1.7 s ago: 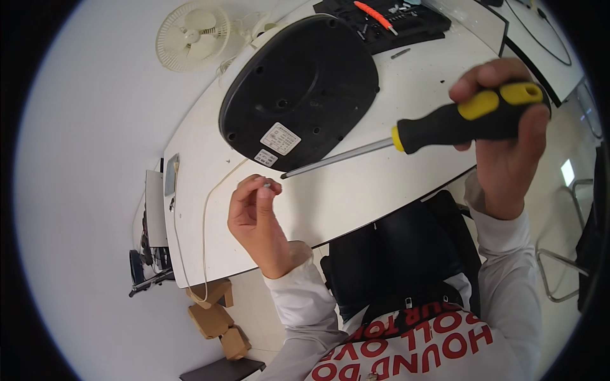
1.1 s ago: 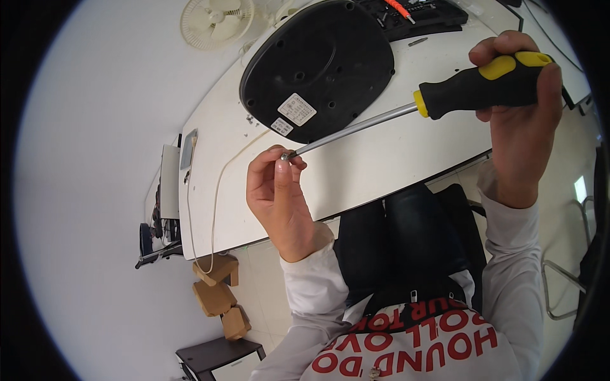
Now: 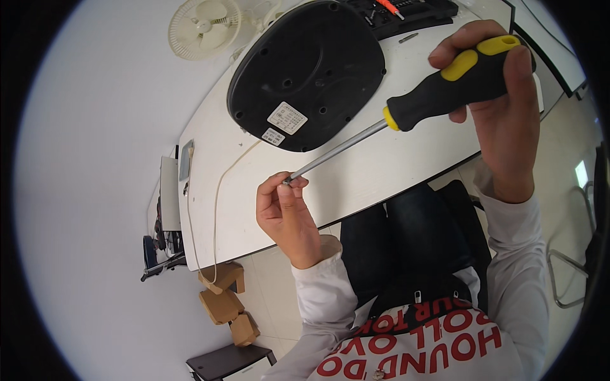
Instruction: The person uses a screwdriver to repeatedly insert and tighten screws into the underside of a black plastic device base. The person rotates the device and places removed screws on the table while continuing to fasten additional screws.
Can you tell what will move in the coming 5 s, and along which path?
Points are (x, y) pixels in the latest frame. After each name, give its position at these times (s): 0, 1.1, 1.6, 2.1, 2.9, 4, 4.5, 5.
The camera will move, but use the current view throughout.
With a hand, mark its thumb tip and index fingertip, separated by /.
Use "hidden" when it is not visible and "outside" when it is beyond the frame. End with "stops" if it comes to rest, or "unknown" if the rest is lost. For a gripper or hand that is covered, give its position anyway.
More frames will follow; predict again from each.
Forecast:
black and yellow screwdriver: (400, 114) (342, 149) (466, 78) (490, 48) (399, 56) (360, 73) (368, 68) (384, 68)
white fan body with black oval base: (306, 76) (306, 76) (307, 79) (260, 56) (270, 60) (284, 59) (288, 61) (291, 63)
small silver screw: (286, 182) (240, 172) (302, 93) (300, 34) (268, 49) hidden hidden hidden
left hand: (278, 186)/(282, 175) (263, 184)/(271, 153) (289, 127)/(287, 116) (230, 105)/(257, 92) (237, 112)/(261, 96) (253, 113)/(267, 101) (255, 118)/(266, 105) (258, 118)/(268, 106)
right hand: (527, 58)/(448, 40) (432, 176)/(436, 113) (555, 145)/(554, 54) unknown

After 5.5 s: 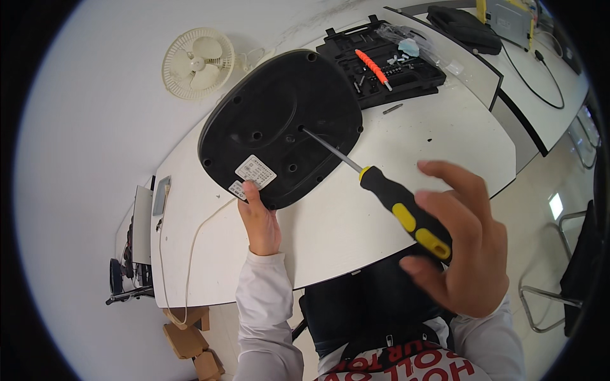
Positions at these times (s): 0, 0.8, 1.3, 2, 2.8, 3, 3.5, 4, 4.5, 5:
black and yellow screwdriver: (370, 178) (375, 167) (366, 175) (399, 162) (431, 176) (424, 178) (426, 178) (431, 175) (429, 177) (419, 198)
white fan body with black oval base: (281, 129) (283, 129) (282, 128) (301, 134) (312, 137) stops
left hand: (243, 182)/(253, 167) (246, 181)/(253, 167) (246, 181)/(254, 166) (272, 179)/(272, 164) (312, 201)/(293, 175) (315, 204)/(296, 175) (317, 207)/(294, 169) (318, 206)/(297, 170) stops
right hand: (405, 248)/(416, 212) (429, 216)/(428, 178) (415, 237)/(415, 213) (448, 200)/(445, 172) (458, 228)/(474, 191) (449, 232)/(466, 191) (452, 231)/(473, 188) (461, 230)/(483, 183) (454, 234)/(477, 184) (454, 234)/(470, 186)

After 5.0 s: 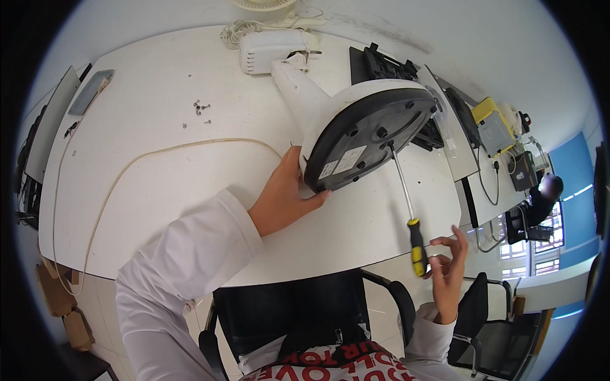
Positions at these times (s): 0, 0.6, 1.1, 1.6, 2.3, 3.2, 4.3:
black and yellow screwdriver: (414, 223) (353, 242) (344, 258) (343, 244) (441, 240) (418, 211) (437, 204)
white fan body with black oval base: (366, 132) (365, 135) (362, 131) (345, 126) (338, 121) (327, 115) (323, 110)
left hand: (328, 194)/(312, 152) (318, 196)/(306, 161) (311, 190)/(302, 156) (299, 192)/(294, 155) (300, 193)/(291, 156) (290, 181)/(274, 156) (278, 169)/(265, 145)
right hand: (436, 256)/(456, 228) (348, 245)/(341, 228) (340, 260)/(336, 242) (337, 277)/(328, 256) (462, 270)/(472, 263) (427, 255)/(453, 239) (443, 250)/(453, 233)

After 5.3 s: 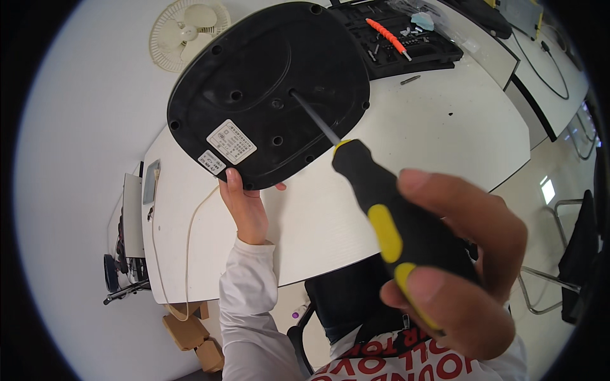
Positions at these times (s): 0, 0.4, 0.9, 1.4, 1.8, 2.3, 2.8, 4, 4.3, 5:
black and yellow screwdriver: (350, 156) (349, 149) (374, 163) (445, 138) (451, 143) (453, 143) (454, 144) (485, 219) (475, 210) (462, 223)
white fan body with black oval base: (269, 96) (268, 95) (276, 98) (311, 108) (316, 107) (317, 103) (310, 111) stops
left hand: (226, 169)/(239, 147) (223, 168)/(239, 149) (240, 166)/(254, 147) (291, 170)/(280, 149) (311, 172)/(293, 172) (316, 170)/(297, 168) (301, 174)/(271, 148) (221, 173)/(216, 167) (221, 154)/(217, 154) (201, 150)/(199, 148)
right hand: (393, 270)/(409, 255) (389, 269)/(434, 229) (411, 278)/(474, 212) (503, 183)/(509, 157) (498, 189)/(502, 166) (489, 188)/(494, 159) (502, 174)/(487, 158) (519, 254)/(495, 218) (507, 248)/(483, 216) (491, 264)/(471, 221)

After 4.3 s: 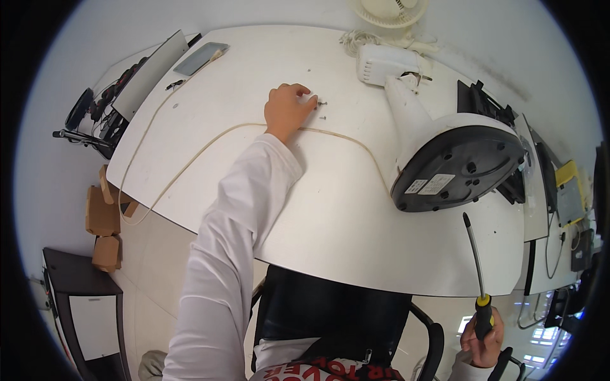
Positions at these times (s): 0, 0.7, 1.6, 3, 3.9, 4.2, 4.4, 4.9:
black and yellow screwdriver: (483, 301) (475, 305) (462, 326) (445, 327) (443, 320) (446, 321) (444, 320) (463, 309)
white fan body with black oval base: (455, 164) (455, 164) (455, 164) (455, 164) (455, 164) (455, 164) (433, 134) (450, 134)
small silver screw: hidden (312, 78) (459, 272) (444, 260) (470, 263) (471, 261) (462, 245) (451, 223)
left hand: (312, 99)/(306, 95) (311, 81)/(309, 77) (462, 279)/(455, 262) (443, 263)/(441, 260) (446, 249)/(449, 242) (387, 218)/(384, 196) (362, 180)/(356, 155) (417, 173)/(403, 159)
right hand: (494, 332)/(480, 308) (483, 337)/(475, 307) (466, 357)/(477, 329) (440, 355)/(464, 336) (453, 352)/(440, 340) (459, 352)/(444, 338) (453, 352)/(447, 339) (469, 345)/(472, 325)

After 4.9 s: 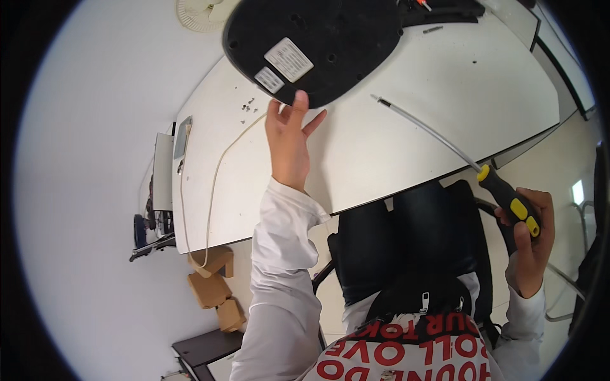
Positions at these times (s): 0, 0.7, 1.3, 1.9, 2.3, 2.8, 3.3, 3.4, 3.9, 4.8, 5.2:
black and yellow screwdriver: (485, 175) (442, 89) (390, 64) (341, 70) (319, 59) (329, 47) (324, 63) (319, 73) (331, 61) (339, 60) (336, 59)
white fan body with black oval base: (313, 36) (279, 16) (282, 19) (285, 21) (287, 22) (294, 22) (292, 23) (293, 24) (293, 25) stops
small silver screw: (375, 97) (297, 45) (267, 43) hidden hidden hidden hidden hidden hidden hidden hidden
left hand: (300, 93)/(297, 91) (247, 73)/(265, 78) (252, 78)/(268, 76) unknown
right hand: (520, 224)/(520, 191) (507, 159)/(526, 111) (461, 129)/(487, 75) (411, 150)/(433, 82) (383, 122)/(387, 60) (432, 122)/(387, 50) (411, 140)/(375, 50) (409, 148)/(364, 71) (428, 140)/(387, 73) (434, 134)/(390, 83) (432, 122)/(393, 73)

